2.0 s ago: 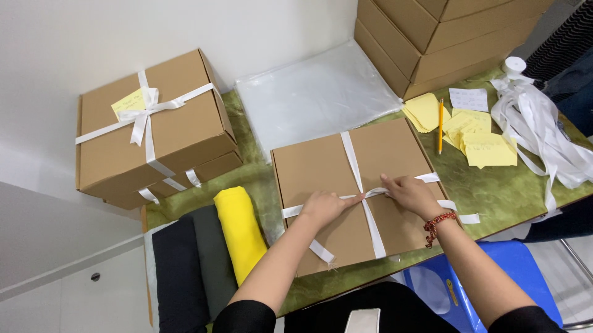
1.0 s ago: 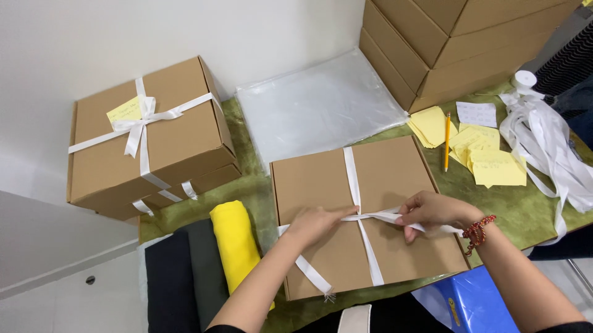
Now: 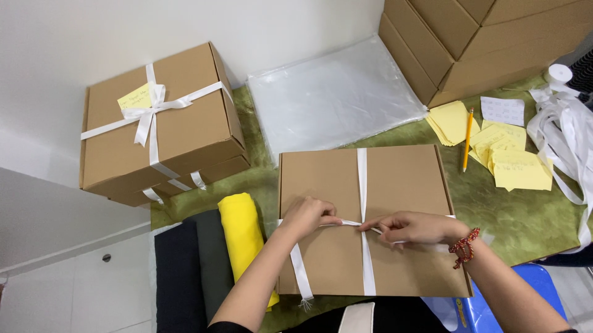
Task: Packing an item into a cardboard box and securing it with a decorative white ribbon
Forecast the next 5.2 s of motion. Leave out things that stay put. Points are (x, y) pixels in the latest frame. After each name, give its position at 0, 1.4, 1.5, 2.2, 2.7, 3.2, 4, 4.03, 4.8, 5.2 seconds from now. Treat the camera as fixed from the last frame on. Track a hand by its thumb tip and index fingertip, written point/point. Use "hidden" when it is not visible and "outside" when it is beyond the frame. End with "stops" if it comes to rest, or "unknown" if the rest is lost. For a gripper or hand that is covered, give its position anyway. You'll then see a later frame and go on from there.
left hand: (341, 220)/(330, 223) (367, 209)/(359, 223) (366, 213)/(363, 221) (360, 218)/(367, 214) (361, 225)/(371, 209) (368, 224)/(371, 212) (362, 216)/(367, 207) (362, 217)/(367, 208) (368, 232)/(376, 229) (358, 233)/(375, 230)
right hand: (376, 238)/(390, 240) (374, 218)/(375, 228) (372, 220)/(373, 230) (366, 228)/(360, 228) (369, 226)/(352, 213) (365, 225)/(351, 216) (367, 235)/(372, 214) (368, 235)/(372, 218) (375, 230)/(371, 236) (380, 219)/(372, 217)

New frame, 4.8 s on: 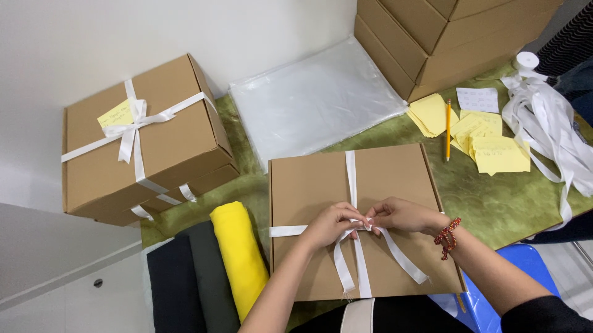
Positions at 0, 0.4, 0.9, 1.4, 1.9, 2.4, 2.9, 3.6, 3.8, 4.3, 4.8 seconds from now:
left hand: (361, 225)/(369, 221) (352, 227)/(368, 222) (351, 225)/(366, 218) (342, 221)/(345, 216) (334, 215)/(335, 206) (347, 217)/(349, 212) (343, 227)/(345, 218) (351, 245)/(346, 246) (327, 220)/(319, 233) (346, 226)/(341, 230) (427, 202)/(427, 190)
right hand: (368, 223)/(365, 228) (372, 211)/(364, 210) (369, 219)/(366, 223) (386, 214)/(385, 216) (397, 208)/(395, 215) (385, 197)/(382, 187) (372, 244)/(377, 241) (387, 210)/(384, 198) (397, 215)/(395, 184) (401, 242)/(406, 240) (458, 185)/(454, 183)

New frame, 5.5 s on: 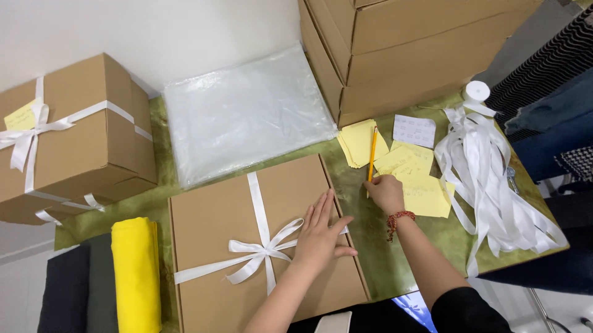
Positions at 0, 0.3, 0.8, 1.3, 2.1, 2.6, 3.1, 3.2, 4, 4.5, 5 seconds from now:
yellow pencil: (372, 159) (420, 171) (371, 158) (366, 161) (359, 168) (368, 168) (374, 165) (372, 158) (377, 151) (362, 179) (315, 208)
yellow paper note: (362, 142) (362, 142) (362, 142) (362, 142) (362, 142) (363, 137) (362, 132) (360, 132) (368, 131) (296, 171) (294, 204)
left hand: (357, 254)/(351, 219) (360, 237)/(348, 189) (336, 199)/(330, 179) (335, 197)/(332, 177) (336, 195)/(333, 177) (337, 170)/(339, 166) (363, 144)/(363, 148) (359, 144)/(362, 149) (360, 130)/(359, 131) (292, 185)/(298, 187) (268, 206)/(261, 197)
right hand: (362, 183)/(367, 188) (377, 176)/(381, 173) (360, 158)/(382, 144) (362, 157)/(372, 150) (355, 164)/(363, 156) (362, 152)/(365, 152) (361, 156)/(368, 145) (362, 154)/(371, 142) (362, 155)/(385, 140) (335, 160)/(347, 164) (306, 195)/(317, 186)

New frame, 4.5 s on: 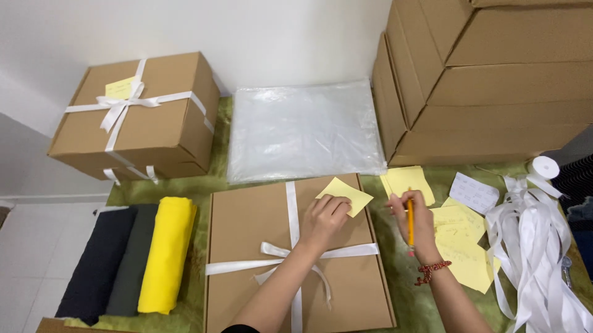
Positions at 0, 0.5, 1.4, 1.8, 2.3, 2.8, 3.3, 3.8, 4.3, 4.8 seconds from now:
yellow pencil: (410, 222) (360, 235) (350, 276) (355, 275) (372, 220) (343, 212) (343, 218) (345, 216) (346, 218) (350, 218)
yellow paper note: (346, 196) (336, 226) (280, 218) (331, 212) (330, 210) (328, 204) stops
left hand: (340, 209)/(346, 212) (313, 222)/(309, 211) (251, 216)/(254, 208) (303, 202)/(309, 200) (310, 215)/(305, 187) (304, 212)/(293, 180) stops
right hand: (387, 196)/(397, 203) (352, 222)/(365, 216) (353, 257)/(358, 252) (358, 252)/(361, 250) (341, 194)/(337, 191) (312, 200)/(311, 195) (313, 206)/(311, 202) (315, 204)/(314, 201) stops

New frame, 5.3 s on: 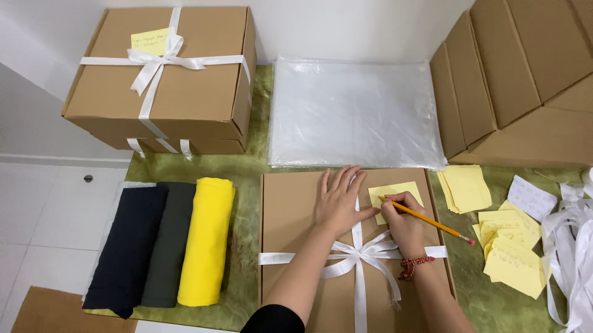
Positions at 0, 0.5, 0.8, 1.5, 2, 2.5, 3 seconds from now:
yellow pencil: (426, 220) (429, 221) (434, 220) (434, 218) (440, 222) stops
left hand: (378, 212)/(364, 175) (379, 212)/(364, 175) (377, 211)/(365, 175) (379, 212)/(376, 187) stops
right hand: (387, 203)/(386, 200) (390, 202)/(389, 198) (393, 202)/(393, 198) (395, 200)/(393, 196) (399, 201)/(399, 197) stops

